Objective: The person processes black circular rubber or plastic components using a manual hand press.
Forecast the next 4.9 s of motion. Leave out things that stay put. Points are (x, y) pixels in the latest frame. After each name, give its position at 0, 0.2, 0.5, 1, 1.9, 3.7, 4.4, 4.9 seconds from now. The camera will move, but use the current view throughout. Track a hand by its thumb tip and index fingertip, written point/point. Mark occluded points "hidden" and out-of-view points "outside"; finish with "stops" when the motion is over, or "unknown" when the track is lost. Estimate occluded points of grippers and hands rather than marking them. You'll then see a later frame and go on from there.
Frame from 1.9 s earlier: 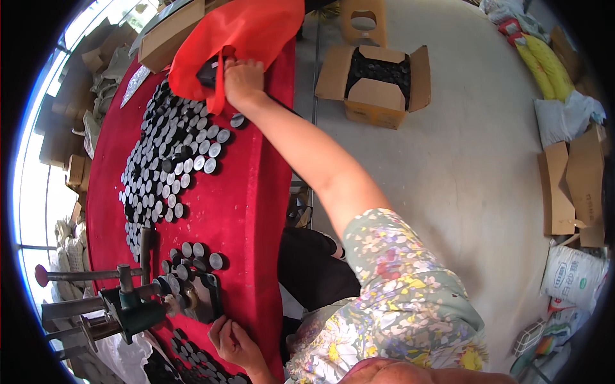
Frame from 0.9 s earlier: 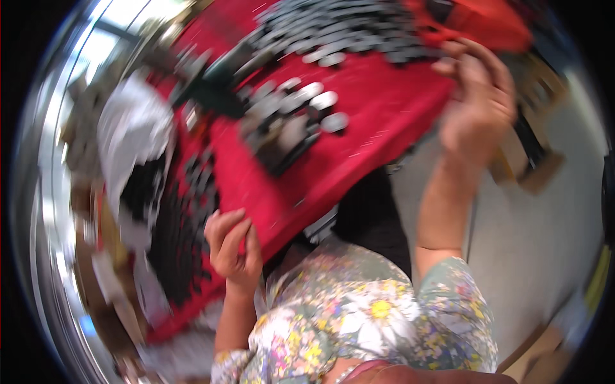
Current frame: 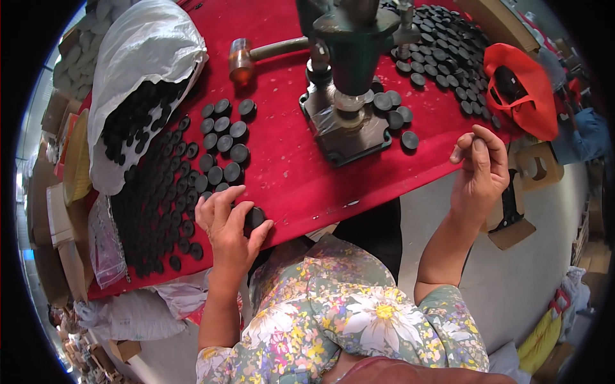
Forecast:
press lever with red knob: (406, 19) (406, 19) (406, 19) (406, 19) outside outside outside outside
black round cap: (255, 219) (297, 172) (332, 122) (337, 118) (339, 118) hidden hidden hidden
black round cap: (232, 172) (232, 172) (232, 172) (232, 172) (232, 172) (302, 131) (330, 115) (339, 120)
left hand: (265, 222)/(248, 206) (310, 178)/(294, 159) (346, 128)/(330, 106) (356, 128)/(340, 104) (359, 129)/(347, 104) (311, 144)/(295, 122) (354, 122)/(340, 101) (350, 126)/(340, 102)
right hand: (480, 143)/(475, 126) (474, 135)/(468, 118) (470, 137)/(465, 123) (476, 101)/(467, 88) unknown

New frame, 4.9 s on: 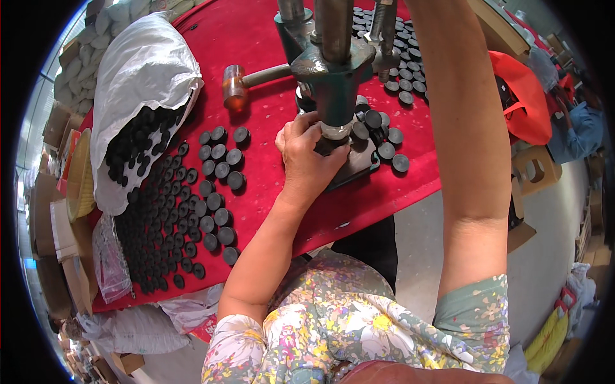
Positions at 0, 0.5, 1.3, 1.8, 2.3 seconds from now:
press lever with red knob: (401, 21) (440, 30) (424, 112) (409, 58) (391, 16)
black round cap: (235, 180) (235, 180) (238, 178) (239, 178) (293, 156)
left hand: (340, 150)/(329, 127) (340, 150)/(328, 128) (263, 162)/(256, 139) (243, 188)/(232, 168) (299, 168)/(291, 148)

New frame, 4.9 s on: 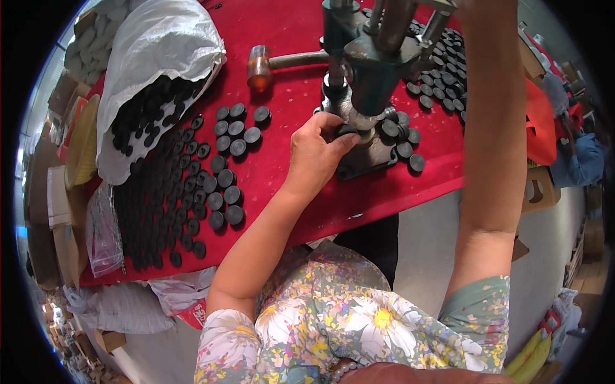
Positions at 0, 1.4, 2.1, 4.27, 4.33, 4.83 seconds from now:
press lever with red knob: (435, 26) (436, 30) (483, 71) (430, 27) (432, 26) (457, 102)
black round cap: (234, 215) (234, 215) (234, 215) (346, 133) (345, 133) (334, 134)
left hand: (354, 140)/(342, 126) (355, 149)/(345, 129) (360, 141)/(339, 101) (361, 139)/(351, 120) (360, 139)/(350, 120) (348, 143)/(333, 108)

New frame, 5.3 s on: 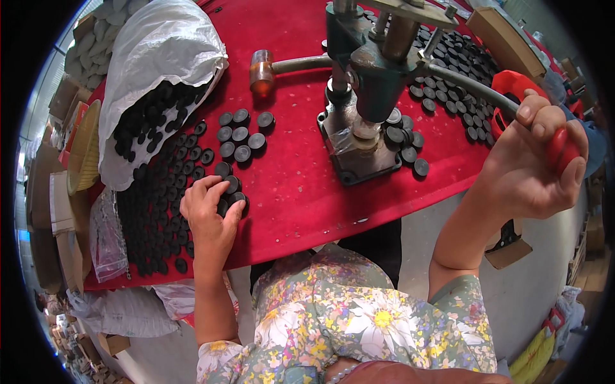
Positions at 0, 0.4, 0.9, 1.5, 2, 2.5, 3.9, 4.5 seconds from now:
press lever with red knob: (480, 90) (458, 113) (479, 80) (442, 25) (435, 26) (484, 63) hidden (433, 32)
black round cap: (237, 200) (237, 200) (237, 200) (322, 159) (353, 134) (352, 133) hidden hidden
black round cap: (222, 226) (222, 226) (222, 226) (222, 226) (222, 226) (222, 226) (244, 222) (350, 132)
left hand: (238, 206)/(226, 184) (239, 213)/(224, 190) (243, 214)/(227, 197) (328, 172)/(315, 154) (371, 145)/(357, 127) (370, 147)/(358, 120) (255, 227)/(237, 213) (371, 142)/(357, 124)
right hand: (577, 184)/(572, 122) (509, 233)/(510, 205) unknown

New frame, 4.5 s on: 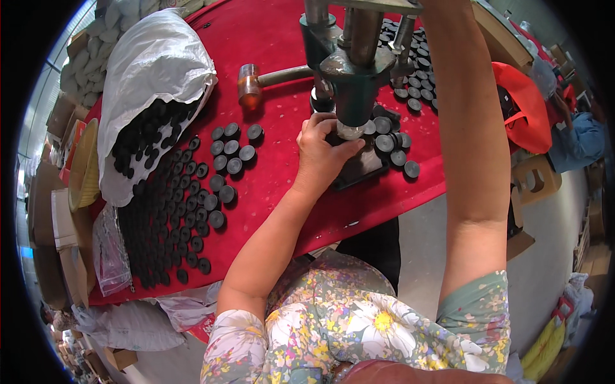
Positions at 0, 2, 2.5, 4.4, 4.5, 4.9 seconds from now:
press lever with red knob: (406, 32) (418, 20) (402, 31) hidden (438, 29) (412, 26)
black round cap: (227, 194) (232, 191) (332, 147) hidden hidden hidden
black round cap: (217, 182) (217, 182) (217, 182) (219, 183) (226, 176) (339, 143)
left hand: (359, 147)/(344, 130) (242, 197)/(225, 183) (340, 157)/(328, 140) (231, 189)/(214, 179) (231, 183)/(215, 176) (346, 152)/(334, 134)

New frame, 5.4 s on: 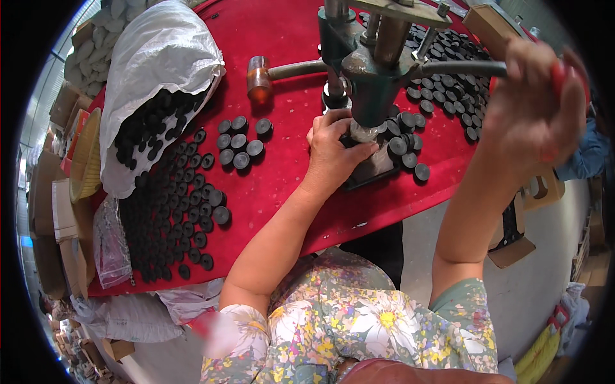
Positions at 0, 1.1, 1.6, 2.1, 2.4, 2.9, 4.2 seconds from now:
press lever with red knob: (476, 68) (454, 124) (447, 70) (435, 26) (430, 27) (472, 48) (456, 38)
black round cap: (221, 215) (221, 215) (225, 211) (326, 158) (351, 139) (347, 135) hidden
black round cap: (216, 198) (216, 198) (216, 198) (216, 198) (216, 198) (216, 198) (273, 172)
left hand: (372, 151)/(360, 126) (299, 168)/(285, 139) (236, 221)/(217, 205) (330, 170)/(317, 151) (367, 148)/(356, 127) (367, 147)/(356, 121) (281, 181)/(268, 164)
right hand: (580, 101)/(559, 59) (485, 227)/(501, 213) unknown

